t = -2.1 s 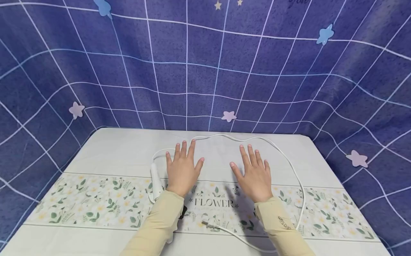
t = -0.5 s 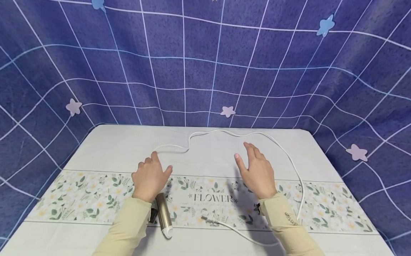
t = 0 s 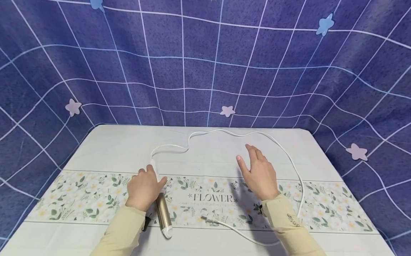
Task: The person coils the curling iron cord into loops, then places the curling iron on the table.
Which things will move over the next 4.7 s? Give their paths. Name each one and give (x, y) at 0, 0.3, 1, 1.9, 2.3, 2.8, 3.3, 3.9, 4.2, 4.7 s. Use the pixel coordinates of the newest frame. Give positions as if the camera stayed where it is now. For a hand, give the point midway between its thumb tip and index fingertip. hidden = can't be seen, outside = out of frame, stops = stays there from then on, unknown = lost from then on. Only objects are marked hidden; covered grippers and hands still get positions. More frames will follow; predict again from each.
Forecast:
white and gold curling iron with cord: (159, 192) (159, 192) (159, 190) (160, 188) (162, 187) (163, 183) (165, 176) (168, 172) (169, 171) (175, 168)
left hand: (152, 175) (152, 184) (159, 201) (157, 195) (157, 190) (158, 185) (160, 179) (163, 170) (162, 171) (168, 170)

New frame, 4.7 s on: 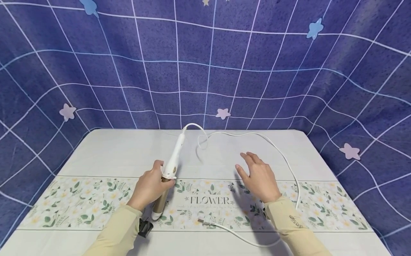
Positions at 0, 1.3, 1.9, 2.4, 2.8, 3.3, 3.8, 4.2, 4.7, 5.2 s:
white and gold curling iron with cord: (170, 171) (178, 162) (183, 165) (185, 165) (184, 166) (187, 171) (189, 181) (190, 183) (189, 175) (184, 167)
left hand: (165, 173) (174, 164) (180, 166) (181, 166) (180, 167) (182, 172) (183, 183) (183, 185) (182, 177) (179, 169)
right hand: (235, 159) (220, 145) (213, 147) (207, 156) (208, 157) (213, 154) (215, 144) (217, 137) (218, 135) (222, 143)

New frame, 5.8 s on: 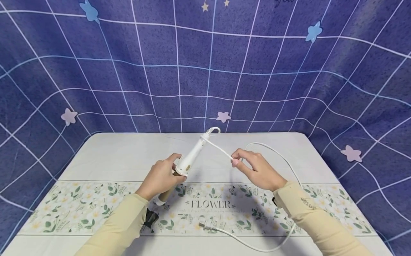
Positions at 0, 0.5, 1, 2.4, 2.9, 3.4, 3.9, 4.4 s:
white and gold curling iron with cord: (185, 165) (186, 163) (192, 168) (195, 184) (195, 179) (194, 173) (193, 169) (194, 165)
left hand: (179, 167) (181, 164) (187, 171) (189, 183) (188, 180) (186, 175) (187, 171) (188, 167)
right hand: (228, 163) (230, 165) (229, 165) (220, 144) (219, 142) (220, 152) (224, 161) (222, 164)

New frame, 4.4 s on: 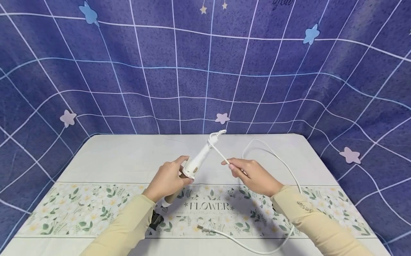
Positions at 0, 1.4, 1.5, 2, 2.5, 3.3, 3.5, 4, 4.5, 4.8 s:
white and gold curling iron with cord: (193, 166) (199, 177) (199, 178) (199, 181) (202, 179) (202, 183) (202, 182) (201, 180) (200, 177) (198, 173)
left hand: (187, 169) (193, 178) (192, 178) (192, 179) (196, 178) (195, 179) (195, 178) (192, 176) (190, 174) (187, 171)
right hand: (221, 165) (227, 166) (227, 164) (224, 156) (221, 158) (220, 149) (219, 148) (216, 152) (218, 160) (221, 164)

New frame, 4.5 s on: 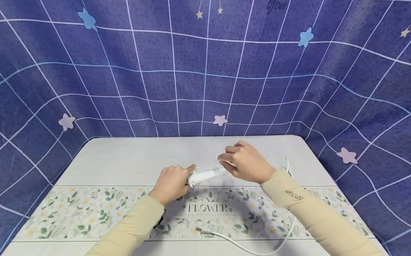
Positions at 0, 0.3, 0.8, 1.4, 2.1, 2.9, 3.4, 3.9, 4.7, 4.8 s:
white and gold curling iron with cord: (198, 178) (196, 175) (195, 172) (195, 167) (194, 165) (201, 169) (204, 180) (202, 185) stops
left hand: (188, 175) (185, 173) (185, 171) (187, 168) (188, 165) (194, 169) (198, 179) stops
right hand: (216, 162) (218, 165) (219, 171) (217, 170) (227, 176) (230, 175) (231, 170) (225, 164) (221, 161) (220, 162)

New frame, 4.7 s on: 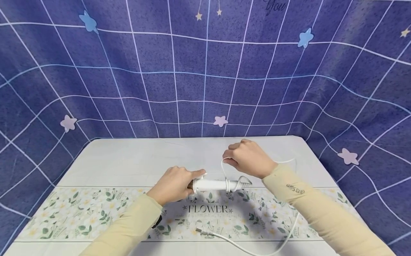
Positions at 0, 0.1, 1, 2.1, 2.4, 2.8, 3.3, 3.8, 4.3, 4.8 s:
white and gold curling iron with cord: (202, 185) (203, 185) (198, 172) (189, 159) (191, 159) (196, 163) (199, 168) (201, 180) (200, 183) (200, 184)
left hand: (195, 181) (195, 181) (189, 170) (180, 159) (183, 160) (188, 163) (192, 168) (193, 177) (192, 179) (190, 179)
right hand: (220, 161) (219, 162) (218, 174) (231, 184) (231, 186) (230, 180) (225, 176) (226, 168) (221, 161) (216, 160)

